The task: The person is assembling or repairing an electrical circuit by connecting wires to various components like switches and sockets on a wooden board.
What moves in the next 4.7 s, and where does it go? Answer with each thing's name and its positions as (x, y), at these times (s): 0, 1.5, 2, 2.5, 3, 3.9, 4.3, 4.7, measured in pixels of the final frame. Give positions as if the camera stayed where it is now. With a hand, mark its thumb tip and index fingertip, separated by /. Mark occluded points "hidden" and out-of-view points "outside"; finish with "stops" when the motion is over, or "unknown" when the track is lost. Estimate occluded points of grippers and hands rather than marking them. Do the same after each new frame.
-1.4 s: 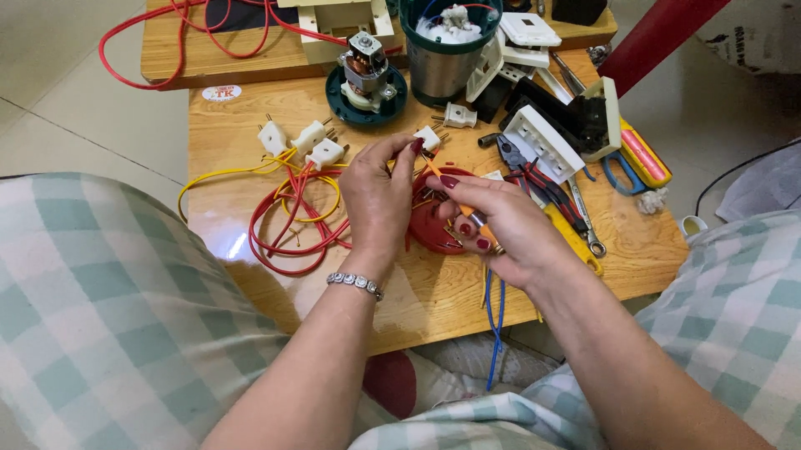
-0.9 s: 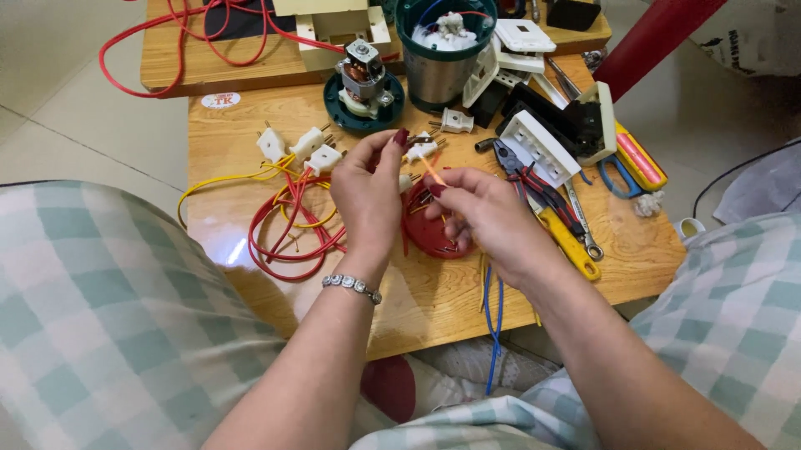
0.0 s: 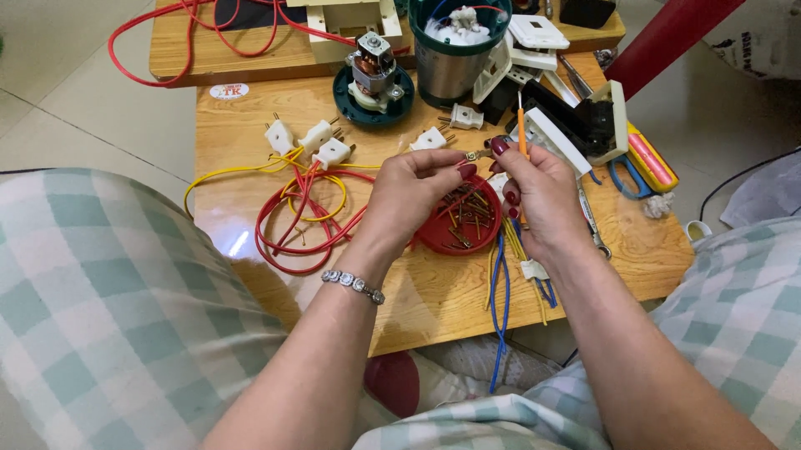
orange screwdriver: (522, 148) (463, 184) (461, 183) (459, 184) (458, 187) (463, 191) stops
metal plug pin with screw terminal: (478, 154) (418, 137) (423, 141) (425, 143) (428, 145) (431, 144) stops
left hand: (465, 177)/(466, 159) (412, 161)/(412, 137) (415, 168)/(421, 143) (413, 169)/(421, 147) (415, 168)/(425, 144) stops
right hand: (499, 142)/(497, 153) (469, 198)/(454, 171) (465, 195)/(453, 173) (467, 197)/(455, 174) (466, 197)/(450, 175) (463, 204)/(445, 177) (463, 194)/(458, 181) (469, 193)/(459, 187)

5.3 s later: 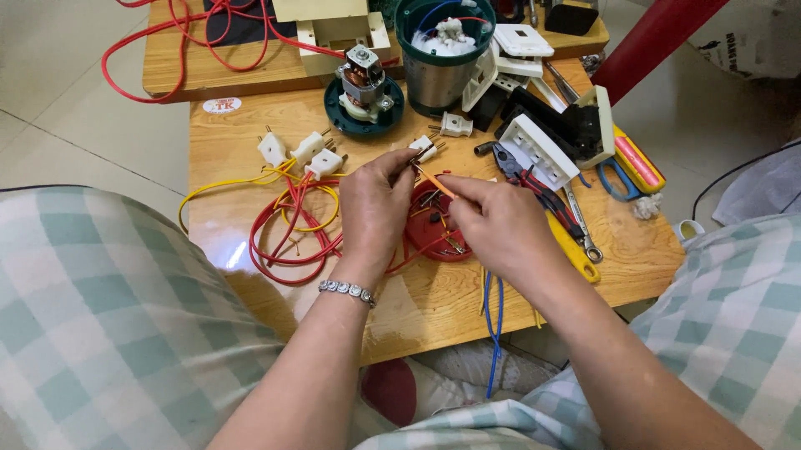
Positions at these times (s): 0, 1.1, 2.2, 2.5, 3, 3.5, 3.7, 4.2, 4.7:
orange screwdriver: (452, 195) (451, 197) (462, 203) (460, 206) (459, 207) (467, 186) (470, 186) (494, 169) (512, 165)
metal plug pin with screw terminal: (423, 153) (420, 153) (424, 160) (422, 157) (423, 158) (425, 155) (427, 152) (440, 160) (472, 179)
left hand: (407, 175)/(419, 153) (405, 173)/(419, 152) (409, 176)/(421, 160) (410, 172)/(421, 155) (409, 176)/(420, 157) (418, 169)/(416, 153) (417, 171)/(419, 149) (426, 173)/(430, 161) (446, 192)/(451, 190)
right hand: (458, 208)/(438, 182) (457, 213)/(444, 187) (460, 196)/(470, 195) (457, 194)/(447, 194) (459, 194)/(448, 189) (472, 181)/(457, 170) (476, 181)/(465, 164) (473, 161)/(466, 159) (486, 165)/(484, 181)

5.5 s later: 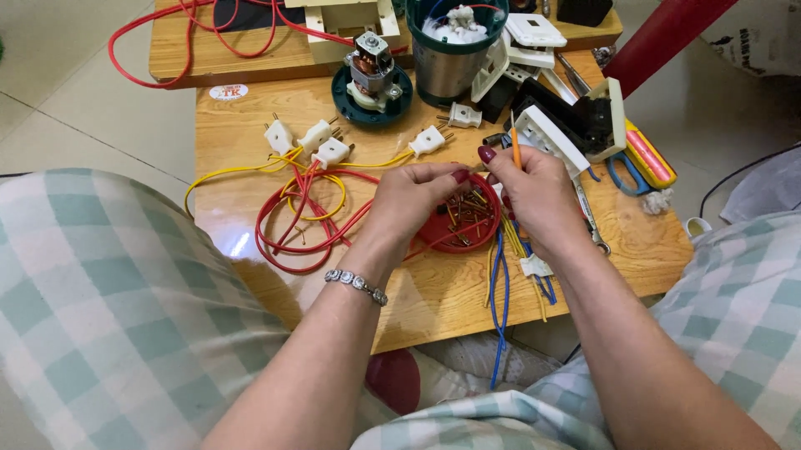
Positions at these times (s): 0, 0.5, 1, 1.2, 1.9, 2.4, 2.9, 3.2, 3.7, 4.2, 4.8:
orange screwdriver: (517, 156) (480, 207) (476, 206) (477, 207) (475, 208) (477, 207) (460, 195) (459, 192) (501, 161) (512, 177) (512, 173)
metal plug pin with screw terminal: (478, 169) (437, 143) (443, 144) (444, 145) (446, 154) (443, 155) (438, 155) (435, 155) (454, 161) (463, 159) (462, 153)
left hand: (463, 179)/(463, 168) (418, 160)/(423, 144) (419, 159)/(424, 148) (420, 157)/(425, 148) (423, 164)/(429, 157) (416, 158)/(423, 153) (413, 152)/(419, 153) (412, 153)/(417, 156) (442, 163)/(454, 165) (468, 174)/(453, 151) (458, 157)/(456, 143)
right hand: (487, 149)/(487, 176) (470, 177)/(463, 159) (467, 180)/(458, 158) (467, 177)/(456, 155) (463, 182)/(453, 164) (462, 181)/(453, 164) (453, 183)/(444, 163) (457, 189)/(437, 167) (473, 160)/(469, 169) (488, 155)/(483, 165) (486, 150)/(478, 159)

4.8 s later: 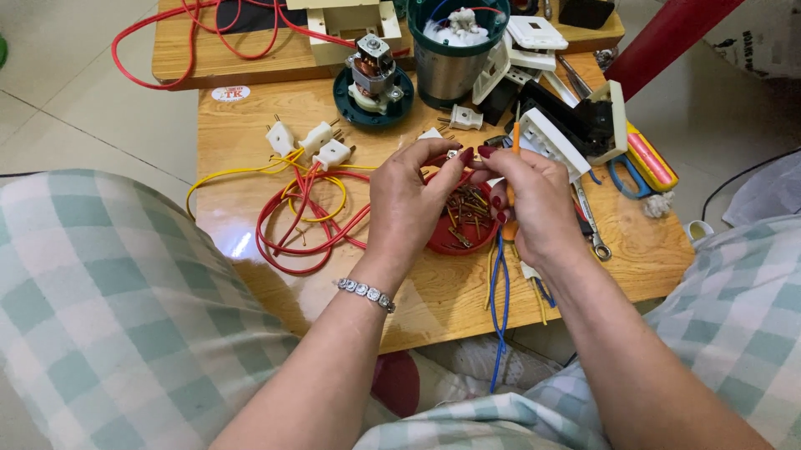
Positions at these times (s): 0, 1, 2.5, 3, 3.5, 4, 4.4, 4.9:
orange screwdriver: (513, 175) (517, 156) stops
metal plug pin with screw terminal: (463, 155) (475, 160) (473, 167) (472, 168) (477, 168) (472, 172) (479, 169) (479, 170)
left hand: (459, 159)/(458, 145) (453, 171)/(455, 166) (454, 181)/(457, 172) (451, 180)/(455, 174) (456, 178)/(458, 179) (452, 180)/(457, 179) (459, 185)/(461, 183) (457, 190)/(463, 192)
right hand: (488, 152)/(479, 161) (484, 152)/(475, 163) (486, 159)/(479, 178) (483, 159)/(477, 177) (484, 159)/(478, 182) (484, 161)/(480, 181) (494, 158)/(485, 175) (493, 160)/(485, 176)

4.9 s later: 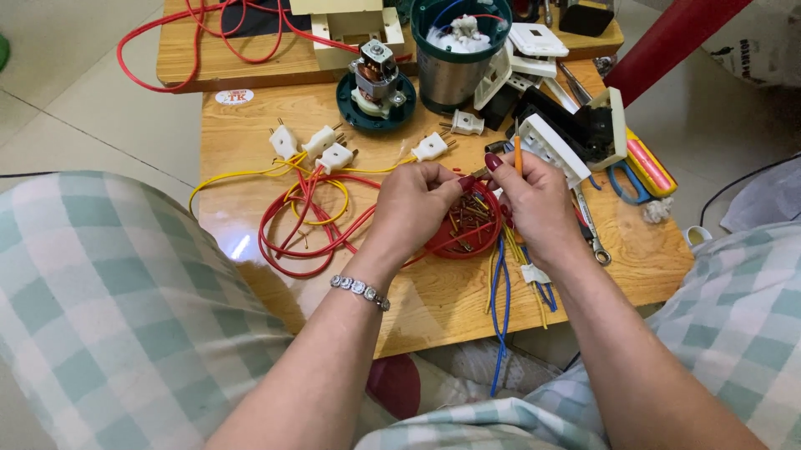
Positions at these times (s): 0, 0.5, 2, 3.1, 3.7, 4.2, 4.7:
orange screwdriver: (518, 161) (520, 160) (461, 188) (462, 194) (474, 209) (504, 168) (514, 151)
metal plug pin with screw terminal: (481, 172) (480, 170) (433, 151) (440, 163) (439, 165) (441, 151) (480, 162)
left hand: (458, 193)/(465, 195) (460, 190)/(467, 189) (424, 175)/(426, 155) (426, 185)/(435, 165) (426, 184)/(434, 165) (431, 174)/(434, 153) (462, 179)/(461, 166)
right hand: (495, 163)/(486, 178) (496, 158)/(488, 172) (471, 204)/(455, 176) (474, 206)/(461, 187) (469, 197)/(464, 189) (476, 168)/(477, 175) (486, 153)/(488, 163)

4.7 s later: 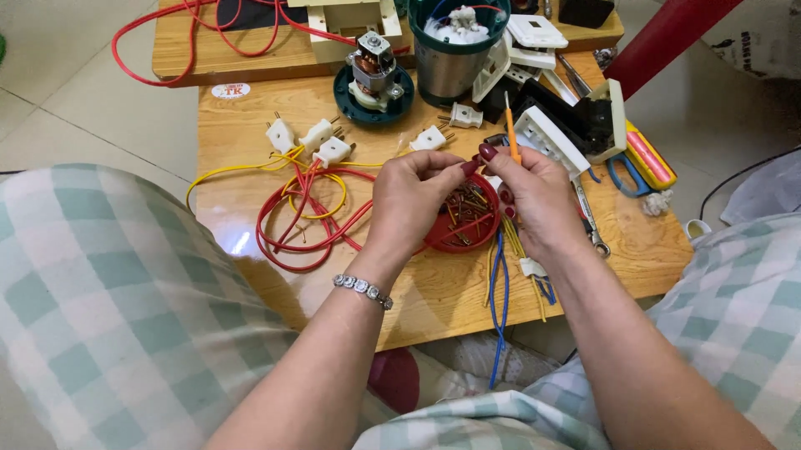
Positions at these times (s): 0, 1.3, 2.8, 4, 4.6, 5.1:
orange screwdriver: (513, 148) (516, 149) (521, 164) (482, 199) (467, 208) (522, 174)
metal plug pin with screw terminal: (479, 159) (476, 168) (397, 135) (406, 136) hidden hidden
left hand: (461, 175)/(460, 162) (461, 184)/(467, 183) (397, 162)/(387, 136) (419, 173)/(426, 164) (409, 169)/(418, 159) (429, 169)/(440, 159)
right hand: (485, 149)/(487, 159) (488, 146)/(489, 169) (502, 173)/(497, 181) (468, 226)/(470, 218) (460, 234)/(470, 232) (491, 173)/(490, 165)

